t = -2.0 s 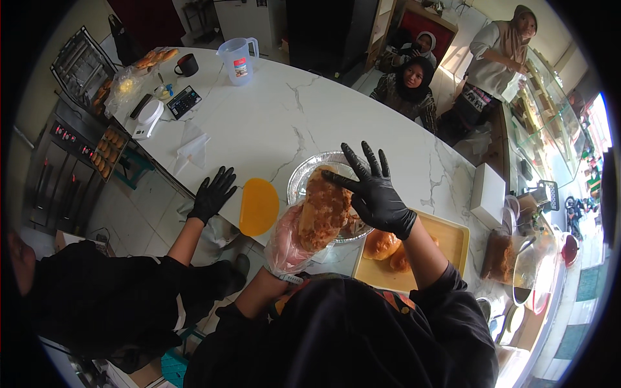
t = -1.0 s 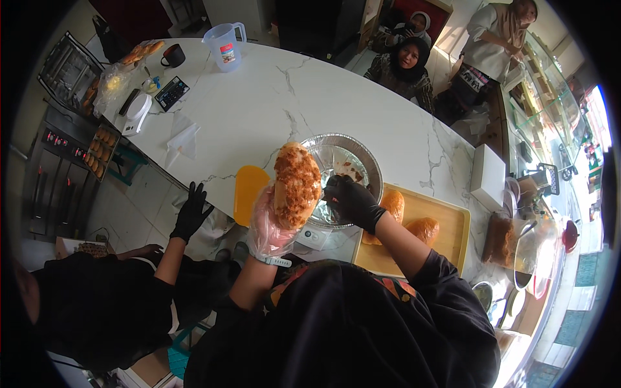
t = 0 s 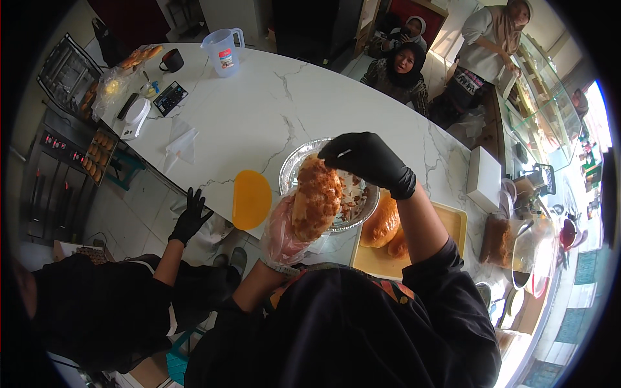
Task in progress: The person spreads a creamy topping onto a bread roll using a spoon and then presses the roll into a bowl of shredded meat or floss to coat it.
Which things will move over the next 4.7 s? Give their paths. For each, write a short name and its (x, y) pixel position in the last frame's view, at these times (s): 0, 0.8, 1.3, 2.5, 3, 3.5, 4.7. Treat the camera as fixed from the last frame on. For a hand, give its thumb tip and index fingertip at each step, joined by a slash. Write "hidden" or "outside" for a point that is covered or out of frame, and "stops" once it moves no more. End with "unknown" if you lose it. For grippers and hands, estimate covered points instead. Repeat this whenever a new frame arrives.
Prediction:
bread roll coated with meat floss: (316, 198) (319, 202) (317, 197) (318, 204) (316, 204) (293, 192) (309, 178)
left hand: (292, 192)/(313, 185) (295, 195)/(317, 189) (291, 194)/(311, 188) (291, 198)/(313, 193) (292, 196)/(314, 191) (270, 186)/(288, 173) (291, 169)/(312, 156)
right hand: (332, 159)/(324, 152) (316, 162)/(305, 159) (331, 154)/(325, 144) (361, 170)/(317, 154) (358, 180)/(322, 155) (326, 212)/(320, 181) (309, 168)/(302, 164)

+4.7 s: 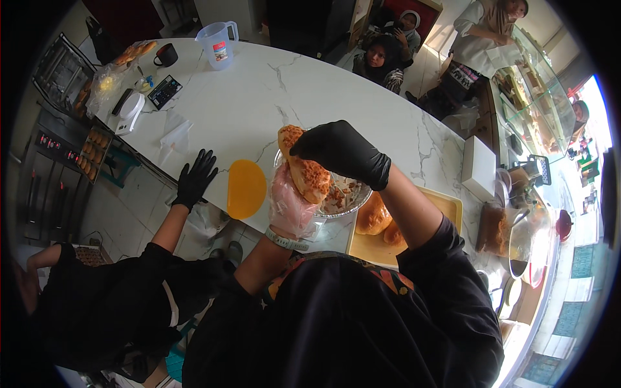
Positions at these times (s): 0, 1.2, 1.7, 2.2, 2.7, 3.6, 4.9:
bread roll coated with meat floss: (304, 165) (308, 162) (309, 161) (308, 163) (306, 159) (313, 163) (323, 168)
left hand: (286, 157)/(307, 143) (286, 154)/(309, 139) (287, 151)/(310, 136) (281, 151)/(309, 140) (275, 150)/(306, 136) (285, 154)/(315, 140) (292, 156)/(325, 144)
right hand: (304, 154)/(297, 150) (340, 165)/(309, 146) (339, 174)/(300, 160) (330, 168)/(295, 158) (334, 186)/(302, 175) (351, 164)/(309, 145) (355, 150)/(312, 136)

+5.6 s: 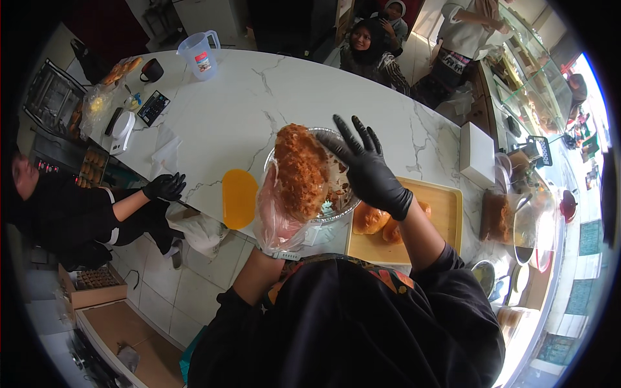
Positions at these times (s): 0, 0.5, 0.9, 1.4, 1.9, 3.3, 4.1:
bread roll coated with meat floss: (300, 172) (271, 175) (277, 179) (296, 177) stops
left hand: (276, 161)/(303, 148) (245, 172)/(265, 156) (250, 174)/(271, 159) (272, 168)/(298, 155) (276, 166)/(302, 151) stops
right hand: (356, 163)/(320, 136) (324, 201)/(318, 191) (320, 191)/(322, 189) (315, 158)/(306, 151) (316, 142)/(312, 133) (311, 178)/(305, 134) (316, 188)/(304, 147)

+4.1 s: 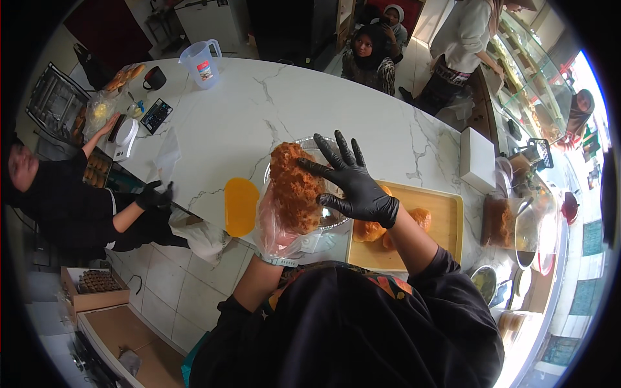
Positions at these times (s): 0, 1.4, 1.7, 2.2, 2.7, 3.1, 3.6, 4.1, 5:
bread roll coated with meat floss: (296, 187) (291, 187) (293, 186) (290, 185) (288, 185) (273, 190) (277, 197) (267, 204) (269, 208)
left hand: (276, 175)/(299, 159) (269, 175)/(290, 159) (269, 175)/(293, 155) (264, 174)/(288, 156) (265, 174)/(289, 158) (251, 186)/(268, 169) (254, 190)/(273, 175) (245, 200)/(262, 184) (245, 204)/(263, 186)
right hand: (315, 196)/(303, 156) (315, 210)/(304, 166) (309, 216)/(299, 169) (312, 223)/(298, 182) (317, 214)/(306, 172) (332, 179)/(331, 165) (329, 177)/(329, 168) (326, 195)/(321, 184) (309, 182)/(307, 180)

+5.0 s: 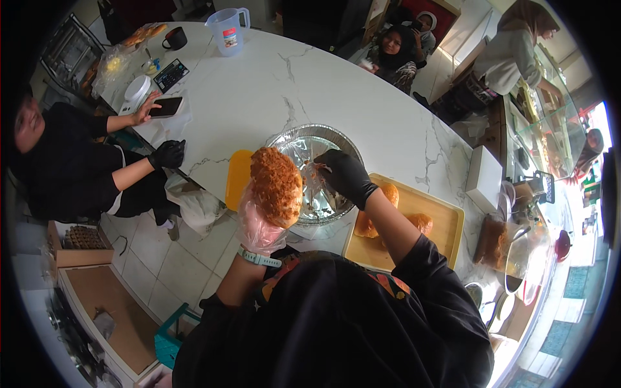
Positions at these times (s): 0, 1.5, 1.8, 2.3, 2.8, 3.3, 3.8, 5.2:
bread roll coated with meat floss: (276, 186) (288, 162) (291, 162) (293, 164) (295, 163) (293, 163) (286, 152) (273, 182)
left hand: (252, 178)/(273, 163) (269, 152)/(294, 139) (269, 151)/(296, 138) (272, 150)/(296, 136) (272, 152)/(297, 137) (268, 152)/(293, 137) (257, 153)/(279, 135) (253, 180)/(272, 163)
right hand: (319, 167)/(317, 164) (333, 186)/(309, 162) (330, 188)/(305, 165) (337, 181)/(307, 155) (343, 183)/(314, 149) (343, 183)/(315, 146) (340, 176)/(319, 174) (349, 179)/(346, 165)

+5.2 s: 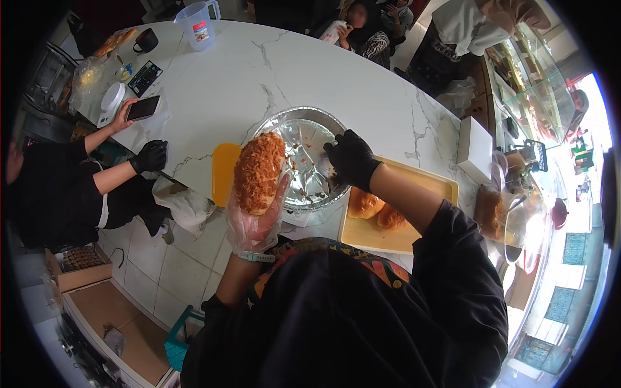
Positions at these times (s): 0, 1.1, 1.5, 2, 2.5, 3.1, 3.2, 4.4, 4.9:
bread roll coated with meat floss: (259, 173) (244, 177) (261, 178) (283, 184) (284, 185) (286, 185) stops
left hand: (238, 173)/(256, 153) (222, 178)/(239, 158) (236, 177)/(254, 158) (252, 180)/(280, 166) (252, 182)/(282, 171) (253, 181)/(280, 170) (254, 181)/(280, 170) (255, 180)/(278, 169) (257, 180)/(284, 172)
right hand: (337, 161)/(332, 146) (297, 184)/(291, 169) (312, 172)/(313, 173) (298, 143)/(286, 135) (312, 142)/(286, 132) (329, 153)/(291, 143) (326, 153)/(293, 141) (326, 162)/(289, 150) (328, 164)/(293, 145)

